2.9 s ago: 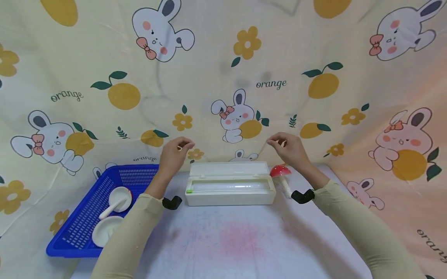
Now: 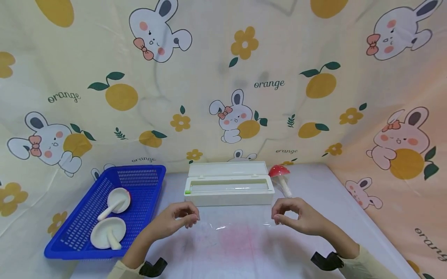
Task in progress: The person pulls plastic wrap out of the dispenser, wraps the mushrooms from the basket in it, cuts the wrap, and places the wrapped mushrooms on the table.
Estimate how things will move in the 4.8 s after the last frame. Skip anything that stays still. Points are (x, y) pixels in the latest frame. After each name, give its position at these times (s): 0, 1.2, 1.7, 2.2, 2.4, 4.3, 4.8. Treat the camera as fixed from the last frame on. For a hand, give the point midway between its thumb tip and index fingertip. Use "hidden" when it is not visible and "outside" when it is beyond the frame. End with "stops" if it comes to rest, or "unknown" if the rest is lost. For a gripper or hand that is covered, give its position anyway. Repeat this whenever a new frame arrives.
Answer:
clear plastic wrap sheet: (234, 211) (233, 234) (233, 236) stops
left hand: (202, 217) (203, 255) (205, 257) (205, 244) (198, 232) unknown
right hand: (278, 218) (276, 263) (271, 254) stops

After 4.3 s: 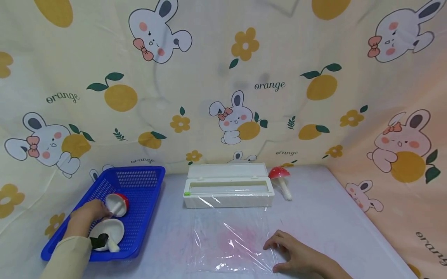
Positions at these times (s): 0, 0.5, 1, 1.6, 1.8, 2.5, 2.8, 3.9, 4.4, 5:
red-capped toy mushroom: hidden (120, 204) (128, 186) (168, 183) (182, 188) (226, 219) (235, 223) (242, 225) stops
right hand: (272, 258) (272, 258) (273, 258) (272, 258) (273, 258) (271, 255) (269, 252) (273, 258) (271, 246) (265, 222)

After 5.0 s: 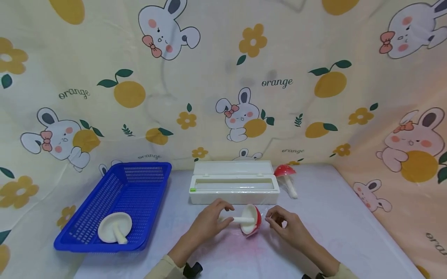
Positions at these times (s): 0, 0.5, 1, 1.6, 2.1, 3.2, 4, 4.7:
clear plastic wrap sheet: (236, 232) (234, 228) (233, 228) (232, 227) (233, 220) (235, 215) (234, 212) (234, 202)
red-capped toy mushroom: (247, 220) (246, 219) (245, 218) (245, 218) (244, 218) (243, 217) (243, 215) (245, 206)
left hand: (237, 216) (221, 243) (212, 260) (210, 246) (214, 216) (227, 216) (227, 217) (228, 207)
right hand: (270, 219) (263, 212) (262, 211) (260, 212) (258, 211) (257, 210) (255, 217) (254, 207)

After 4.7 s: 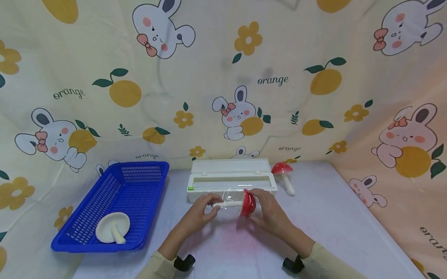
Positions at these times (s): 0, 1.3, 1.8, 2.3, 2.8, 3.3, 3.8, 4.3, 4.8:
clear plastic wrap sheet: (231, 200) (232, 174) (233, 165) (233, 156) (233, 149) (234, 144) (234, 164) (234, 187) (233, 208)
red-capped toy mushroom: (243, 204) (243, 177) (244, 163) (245, 154) (246, 146) (247, 140) (248, 160) (248, 188) (247, 210)
left hand: (226, 205) (224, 179) (223, 167) (225, 157) (224, 150) (225, 145) (224, 165) (224, 193) (224, 217)
right hand: (252, 205) (252, 179) (253, 165) (255, 154) (255, 146) (257, 141) (258, 161) (257, 189) (255, 210)

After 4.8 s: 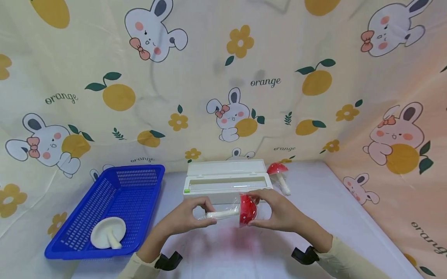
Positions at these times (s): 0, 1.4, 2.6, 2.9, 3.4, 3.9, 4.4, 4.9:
clear plastic wrap sheet: (229, 208) (228, 212) (226, 207) (225, 200) (225, 193) (226, 180) (225, 173) (225, 173)
red-capped toy mushroom: (242, 210) (238, 212) (237, 206) (238, 202) (237, 194) (238, 181) (238, 174) (237, 173)
left hand: (219, 218) (222, 216) (220, 211) (217, 199) (220, 196) (220, 182) (218, 174) (217, 175)
right hand: (251, 210) (248, 210) (245, 206) (246, 202) (245, 194) (247, 181) (245, 173) (245, 172)

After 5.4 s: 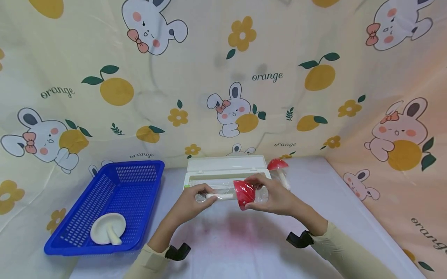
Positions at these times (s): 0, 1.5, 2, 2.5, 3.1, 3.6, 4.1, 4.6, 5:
clear plastic wrap sheet: (226, 193) (222, 209) (219, 211) (216, 210) stops
red-capped toy mushroom: (240, 195) (233, 209) (233, 210) stops
left hand: (221, 198) (221, 216) (202, 204) (195, 186) (199, 183) stops
right hand: (249, 195) (243, 209) (239, 203) (228, 190) (221, 180) (211, 178) (202, 181) (195, 185) (194, 187)

